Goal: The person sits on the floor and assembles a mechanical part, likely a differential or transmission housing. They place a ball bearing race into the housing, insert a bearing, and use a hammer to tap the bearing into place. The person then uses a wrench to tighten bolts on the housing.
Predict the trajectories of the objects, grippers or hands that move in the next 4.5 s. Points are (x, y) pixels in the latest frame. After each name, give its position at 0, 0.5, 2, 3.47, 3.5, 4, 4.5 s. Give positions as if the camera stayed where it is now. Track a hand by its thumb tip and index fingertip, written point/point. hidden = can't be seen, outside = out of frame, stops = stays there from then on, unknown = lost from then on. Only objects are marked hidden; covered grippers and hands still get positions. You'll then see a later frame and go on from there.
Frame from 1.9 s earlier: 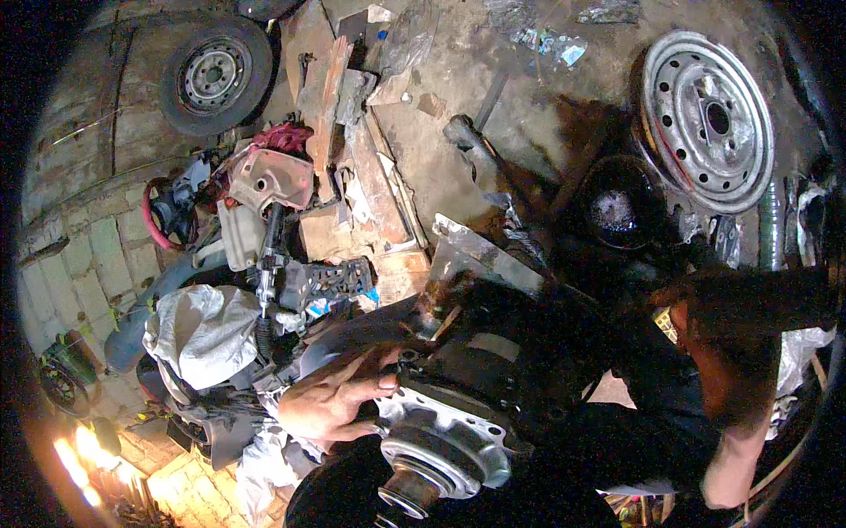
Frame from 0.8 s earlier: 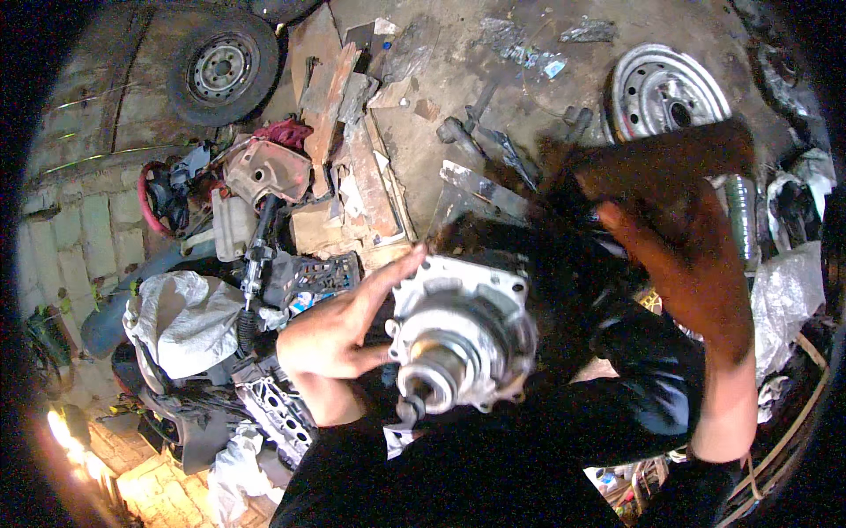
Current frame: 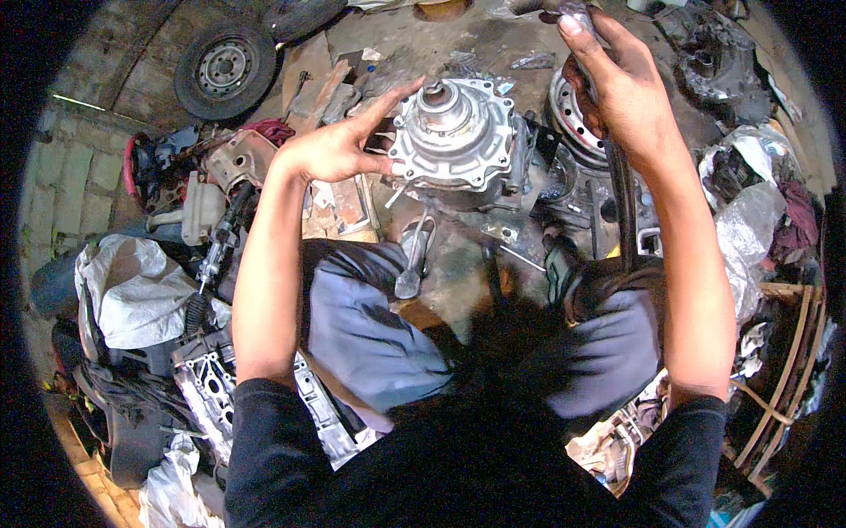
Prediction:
metal hammer with cylindrical head: (588, 40) (624, 36) (717, 82) (590, 172) stops
left hand: (397, 176)/(414, 82) (414, 154)/(406, 39) (462, 94)/(472, 94) (412, 128)/(402, 112) (412, 128)/(402, 112) (423, 144)/(396, 112) (448, 183)/(391, 110)
right hand: (565, 23)/(560, 34) (621, 39)/(608, 50) (731, 40)/(705, 38) (539, 194)/(530, 181) (541, 194)/(529, 176) (547, 199)/(532, 166) (542, 194)/(533, 175)

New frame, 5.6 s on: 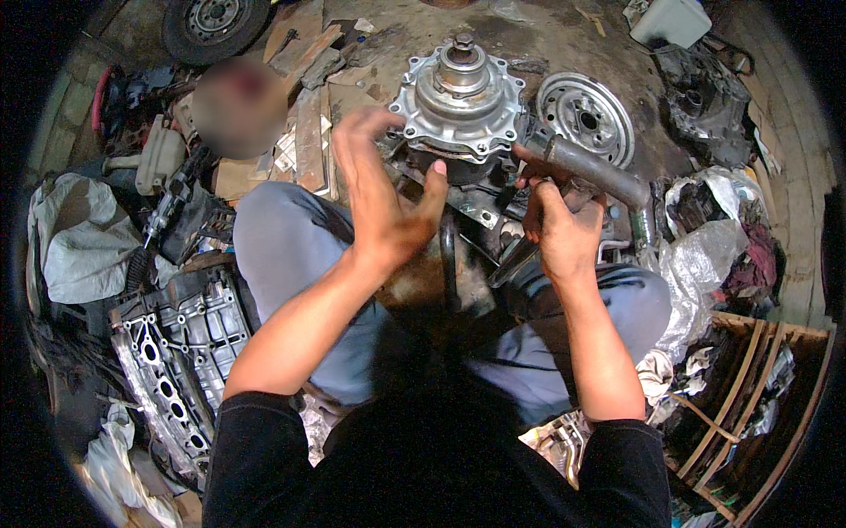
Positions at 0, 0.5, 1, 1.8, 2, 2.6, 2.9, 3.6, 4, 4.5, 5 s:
metal hammer with cylindrical head: (586, 169) (581, 176) (579, 177) (582, 183) (582, 183) (538, 219) (509, 234) (515, 234) (563, 218) (596, 203) (645, 98)
left hand: (423, 160)/(394, 100) (415, 141)/(372, 84) (362, 112)/(367, 73) (404, 120)/(377, 85) (403, 119)/(380, 85) (399, 121)/(383, 83) (403, 120)/(385, 87) (405, 117)/(388, 89) (399, 115)/(388, 83) stops
right hand: (531, 181)/(528, 158) (527, 184)/(521, 170) (527, 185)/(524, 174) (526, 191)/(528, 161) (526, 190)/(530, 158) (511, 203)/(499, 165) (517, 216)/(496, 171) (511, 212)/(485, 183) (539, 197)/(515, 178) (556, 187)/(555, 156) (635, 111)/(622, 110)

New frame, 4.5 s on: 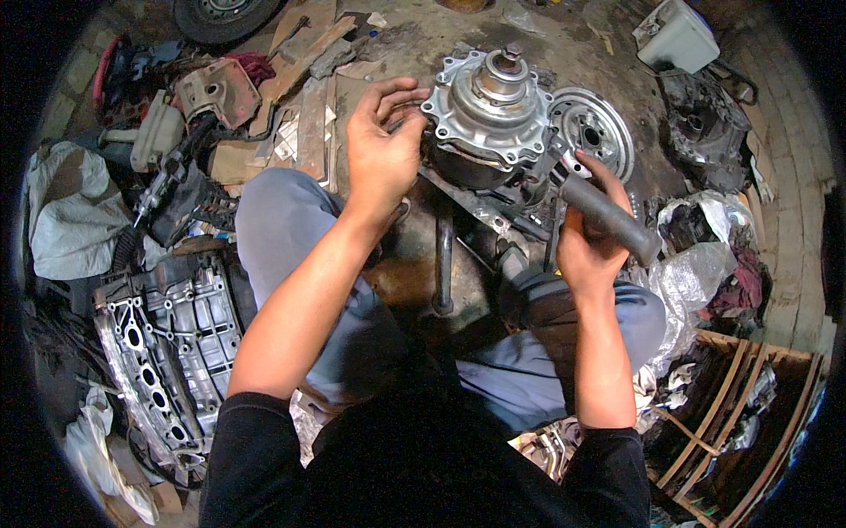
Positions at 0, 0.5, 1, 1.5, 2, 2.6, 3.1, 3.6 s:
metal hammer with cylindrical head: (607, 218) (666, 126) (579, 137) (606, 121) (600, 108) (587, 91) (591, 100) (604, 91)
left hand: (420, 115)/(413, 83) (420, 116)/(409, 83) (424, 120)/(412, 80) (422, 119)/(410, 83) (420, 118)/(421, 92) (435, 86)/(433, 75) (465, 86)/(465, 65) (463, 88)/(462, 66)
right hand: (570, 200)/(573, 170) (657, 138)/(641, 135) (587, 159)/(602, 153) (596, 154)/(604, 138) (598, 134)/(612, 140) (590, 111)/(603, 125) (592, 120)/(595, 107) (594, 122)/(584, 89)

